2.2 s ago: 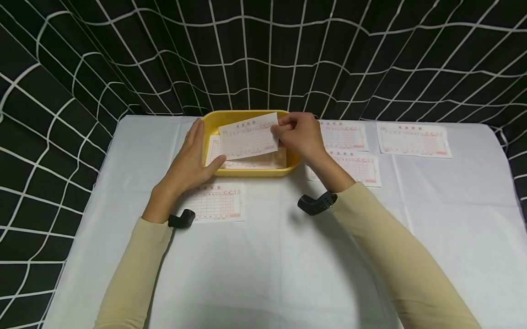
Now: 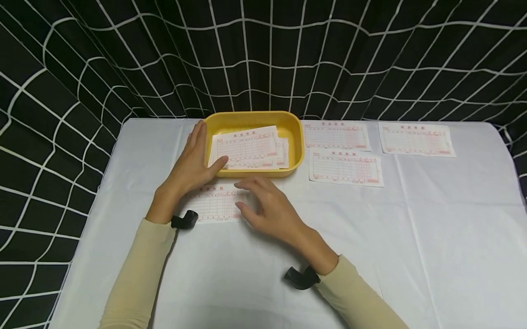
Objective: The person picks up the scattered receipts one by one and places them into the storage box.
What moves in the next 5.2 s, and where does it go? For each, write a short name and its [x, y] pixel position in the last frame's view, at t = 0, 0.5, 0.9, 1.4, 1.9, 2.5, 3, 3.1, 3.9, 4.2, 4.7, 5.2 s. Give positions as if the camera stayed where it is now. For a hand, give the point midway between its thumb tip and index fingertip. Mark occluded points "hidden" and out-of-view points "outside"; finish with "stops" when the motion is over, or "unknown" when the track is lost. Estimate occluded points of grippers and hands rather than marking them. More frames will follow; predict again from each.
white receipt with red print: [214, 203] [214, 203] [214, 203] [216, 205] [223, 203] [245, 195] [262, 142] [263, 136] [251, 154] stops
right hand: [251, 192] [250, 194] [252, 192] [252, 196] [261, 198] [289, 182] [308, 138] [306, 134] [287, 146] [294, 144] [330, 150] [360, 156]

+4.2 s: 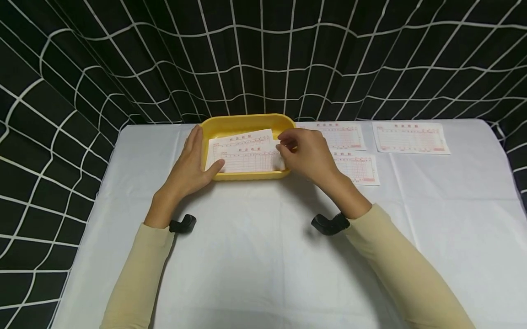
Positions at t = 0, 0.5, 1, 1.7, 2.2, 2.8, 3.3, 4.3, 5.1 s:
white receipt with red print: [348, 168] [348, 168] [348, 168] [348, 168] [348, 168] [342, 164] [342, 164] [342, 159] [348, 152]
right hand: [289, 146] [324, 150] [354, 156] [362, 159] [363, 159] [366, 162] [371, 164] [375, 164] [382, 156]

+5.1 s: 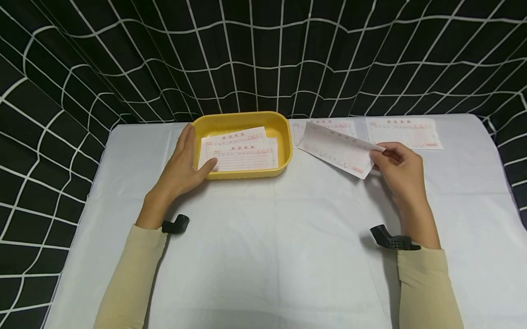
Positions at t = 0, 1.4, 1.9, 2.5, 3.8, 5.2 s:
white receipt with red print: [339, 149] [252, 142] [231, 144] stops
white receipt with red print: [329, 124] [329, 124] [329, 124] [329, 124] [329, 124] [316, 129]
right hand: [375, 153] [295, 130] [275, 133] [276, 125] [336, 130] [342, 128]

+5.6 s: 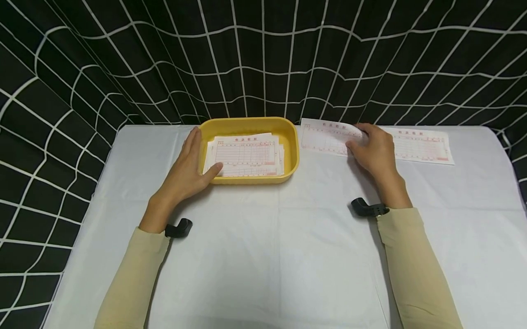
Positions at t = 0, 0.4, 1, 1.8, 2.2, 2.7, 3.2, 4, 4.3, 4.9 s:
white receipt with red print: [331, 137] [332, 136] [339, 131] [313, 127] [277, 141] [249, 156] [248, 162] stops
right hand: [356, 137] [361, 141] [370, 136] [351, 127] [316, 135] [286, 147] [281, 147] [323, 146] [347, 147] [388, 138]

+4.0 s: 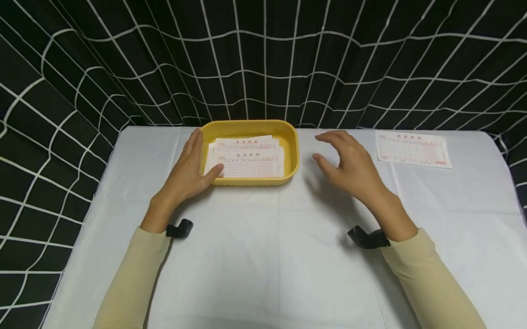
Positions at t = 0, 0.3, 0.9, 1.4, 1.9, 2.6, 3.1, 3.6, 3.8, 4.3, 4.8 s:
white receipt with red print: [413, 149] [413, 149] [413, 149] [413, 149] [413, 149] [411, 148] [411, 147] [392, 155] stops
right hand: [323, 149] [346, 150] [386, 141] [408, 132] [427, 141] [431, 143] [432, 143] [434, 150] [425, 153] [420, 155] [418, 153]

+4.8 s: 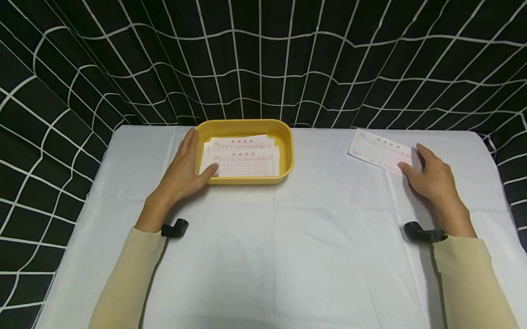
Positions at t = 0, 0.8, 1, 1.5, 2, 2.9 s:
white receipt with red print: [383, 153] [379, 157] [375, 154] [356, 141] [301, 142] [245, 150]
right hand: [410, 153] [409, 157] [407, 156] [391, 146] [337, 141] [285, 139]

